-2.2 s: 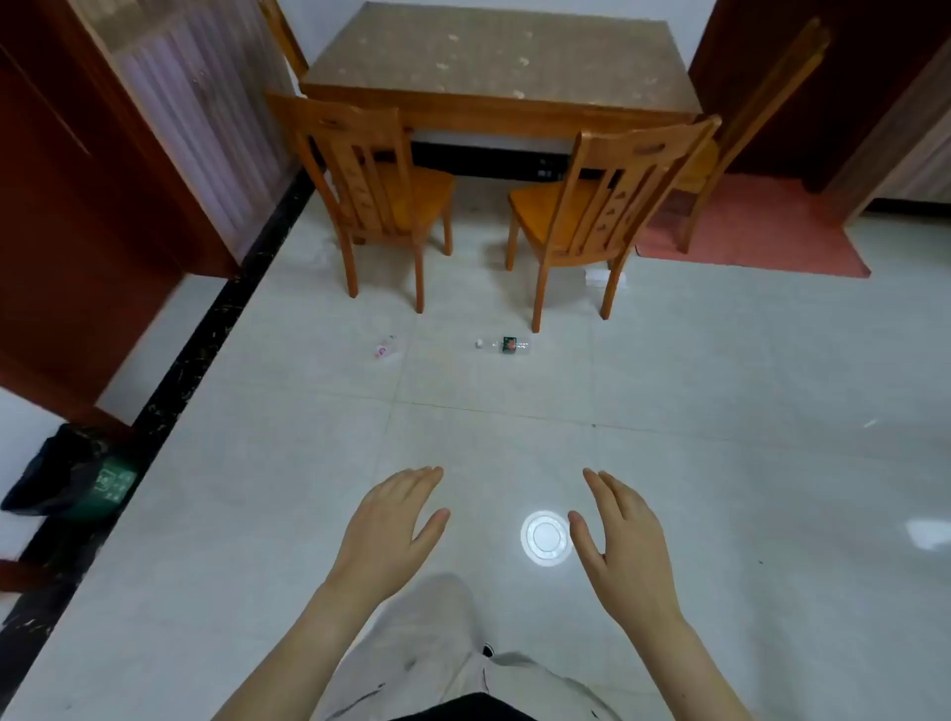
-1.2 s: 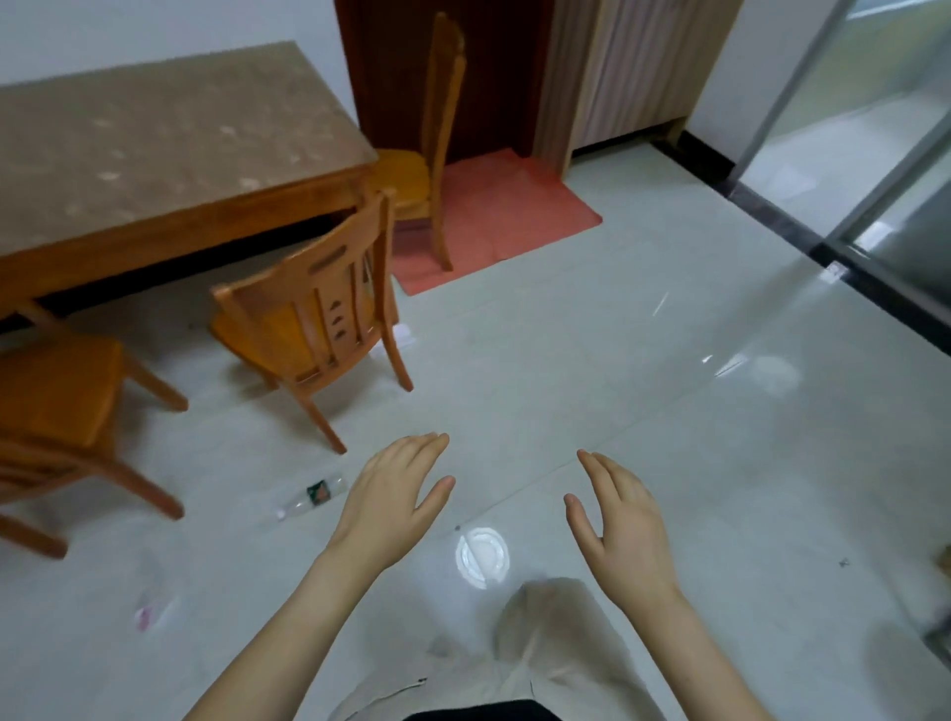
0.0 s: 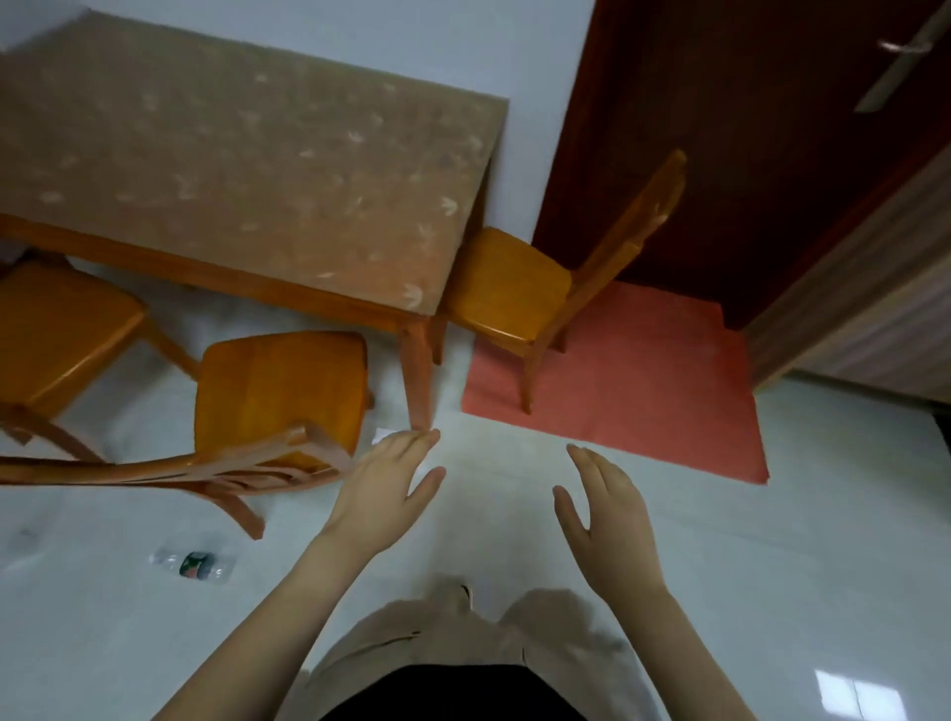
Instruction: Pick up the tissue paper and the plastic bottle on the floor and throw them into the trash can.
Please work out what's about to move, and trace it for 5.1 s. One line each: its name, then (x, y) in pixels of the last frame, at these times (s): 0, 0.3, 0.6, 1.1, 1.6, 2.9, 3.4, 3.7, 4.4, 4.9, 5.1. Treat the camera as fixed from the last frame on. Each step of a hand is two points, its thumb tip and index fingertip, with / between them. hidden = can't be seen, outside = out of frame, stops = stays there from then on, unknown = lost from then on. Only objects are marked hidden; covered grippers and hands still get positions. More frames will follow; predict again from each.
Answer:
white tissue paper: (386, 436) (386, 436) (386, 436) (386, 436) (386, 436) (481, 391) (522, 428) (517, 586) outside outside outside
left hand: (441, 467)/(436, 437) (476, 410)/(453, 388) (509, 406)/(475, 396) (448, 437)/(425, 436) (409, 472)/(395, 469) (461, 419)/(436, 419) (552, 545)/(497, 546) outside outside outside outside
right hand: (560, 487)/(569, 451) (569, 386)/(561, 364) (569, 346)/(548, 327) (471, 388)/(459, 377) (414, 456)/(402, 443) (483, 387)/(469, 377) (544, 427)/(517, 419) (538, 596)/(505, 591) outside outside outside

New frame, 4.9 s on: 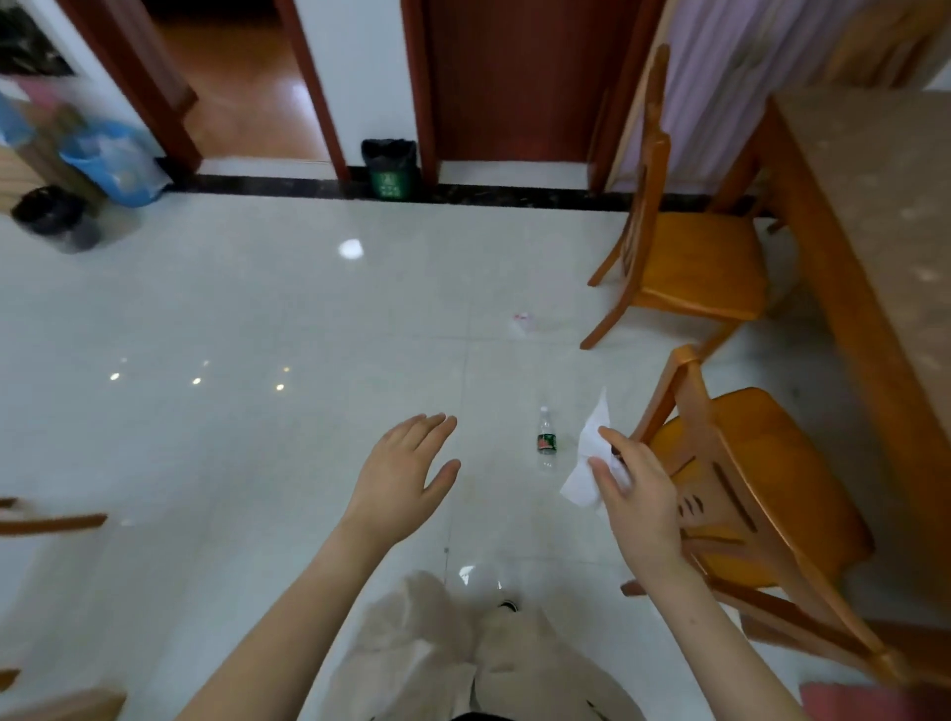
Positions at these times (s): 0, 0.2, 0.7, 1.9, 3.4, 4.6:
white tissue paper: (591, 458) (582, 416) (583, 368) (562, 446) (551, 242) (391, 59)
clear plastic bottle with green label: (547, 439) (547, 439) (547, 439) (534, 432) (458, 230) (332, 77)
left hand: (454, 460)/(451, 424) (473, 396)/(474, 375) (518, 337)/(526, 324) (530, 439)/(536, 424) (468, 246)/(443, 235) (341, 82)/(324, 82)
right hand: (594, 459)/(600, 431) (588, 420)/(596, 402) (589, 380)/(600, 375) (568, 448)/(575, 443) (550, 251)/(557, 231) (398, 70)/(399, 57)

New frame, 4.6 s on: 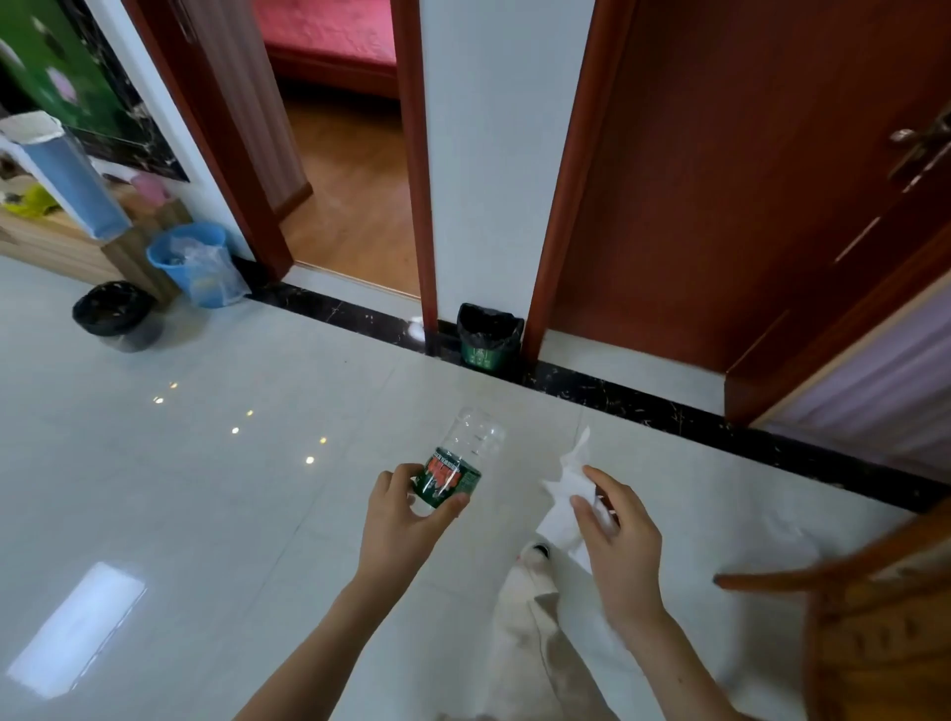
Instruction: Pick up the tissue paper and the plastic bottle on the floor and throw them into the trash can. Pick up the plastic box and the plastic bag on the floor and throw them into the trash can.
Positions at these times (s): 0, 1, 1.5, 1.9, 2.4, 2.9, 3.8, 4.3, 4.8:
white tissue paper: (569, 501) (511, 241) (494, 297) (491, 328) (497, 313) hidden hidden hidden hidden
clear plastic bottle with green label: (452, 468) (446, 238) (460, 291) (465, 314) (480, 311) (490, 323) hidden hidden hidden
left hand: (463, 496)/(435, 476) (452, 246)/(435, 246) (464, 296)/(452, 296) (468, 319)/(457, 318) (482, 318)/(472, 309) (490, 331)/(487, 316) (485, 170)/(481, 161) (484, 199)/(497, 196) (532, 271)/(556, 288)
right hand: (573, 504)/(580, 475) (516, 242)/(519, 235) (497, 297)/(499, 293) (493, 329)/(494, 325) (507, 316)/(511, 312) (515, 323)/(519, 320) (530, 183)/(538, 187) (529, 243)/(544, 237) (530, 334)/(550, 362)

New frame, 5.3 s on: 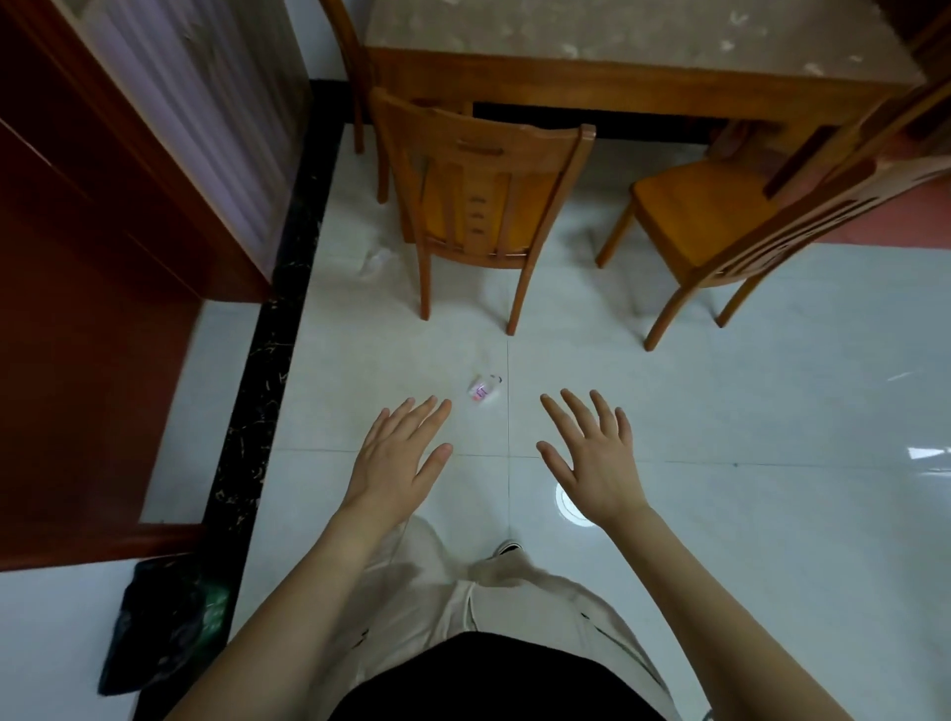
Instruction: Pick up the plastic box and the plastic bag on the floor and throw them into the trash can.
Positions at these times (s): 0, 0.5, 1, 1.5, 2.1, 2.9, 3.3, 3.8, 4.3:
clear plastic box with pink label: (484, 388) (484, 388) (484, 388) (483, 385) (484, 386) (460, 354) (370, 259) (288, 168) (330, 182)
left hand: (446, 441)/(446, 403) (450, 343)/(448, 330) (450, 364)/(447, 352) (445, 380)/(441, 371) (435, 388)/(431, 379) (419, 363)/(413, 355) (320, 278)/(309, 266) (220, 187)/(210, 174) (263, 165)/(265, 161)
right hand: (545, 438)/(549, 398) (517, 338)/(532, 321) (489, 390)/(482, 360) (493, 388)/(486, 374) (494, 389)/(490, 376) (465, 370)/(469, 345) (375, 281)/(387, 248) (288, 189)/(314, 163) (320, 195)/(346, 183)

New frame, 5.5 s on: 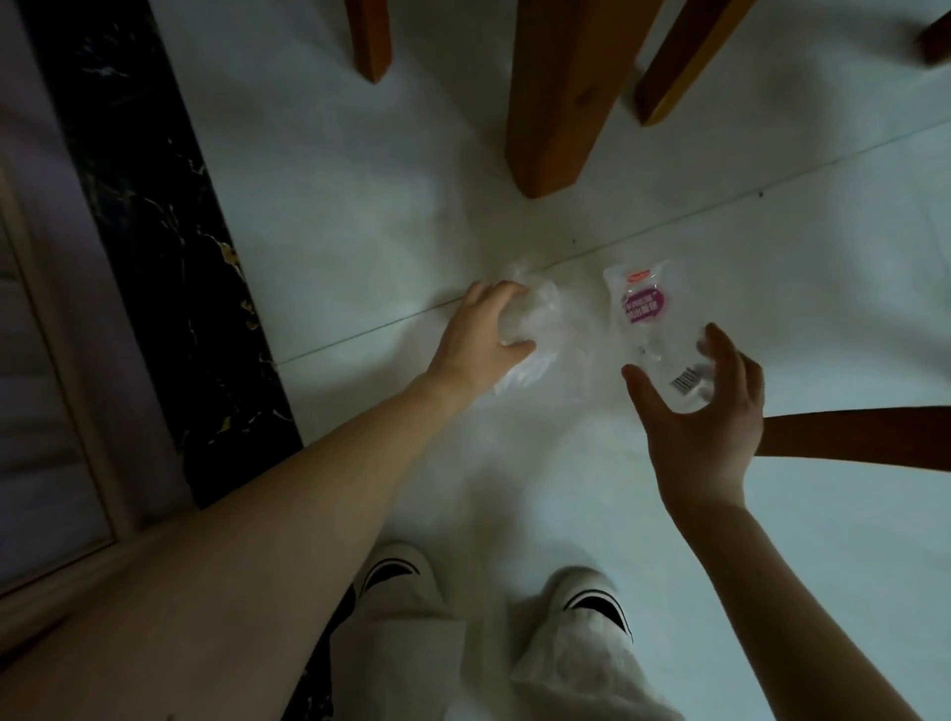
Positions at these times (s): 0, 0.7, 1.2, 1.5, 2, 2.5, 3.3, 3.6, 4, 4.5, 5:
clear plastic box with pink label: (661, 334) hidden hidden hidden hidden hidden hidden hidden outside outside outside
crumpled translucent plastic bag: (535, 330) hidden hidden hidden hidden hidden hidden hidden outside outside outside

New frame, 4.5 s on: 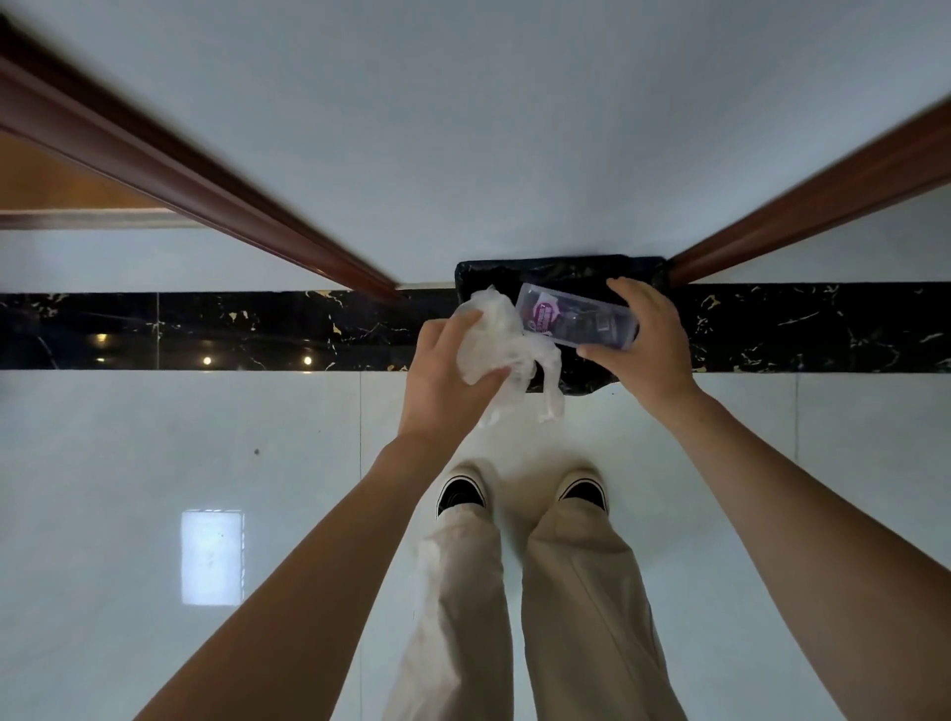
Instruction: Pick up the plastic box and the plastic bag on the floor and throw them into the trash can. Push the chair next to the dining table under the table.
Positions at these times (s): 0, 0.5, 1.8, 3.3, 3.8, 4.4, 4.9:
clear plastic box with pink label: (576, 318) (615, 329) (615, 329) hidden hidden hidden hidden
crumpled translucent plastic bag: (507, 349) (563, 320) hidden hidden hidden hidden hidden
left hand: (506, 369)/(483, 312) (541, 353)/(550, 293) unknown
right hand: (580, 351)/(609, 286) (643, 349)/(674, 300) unknown

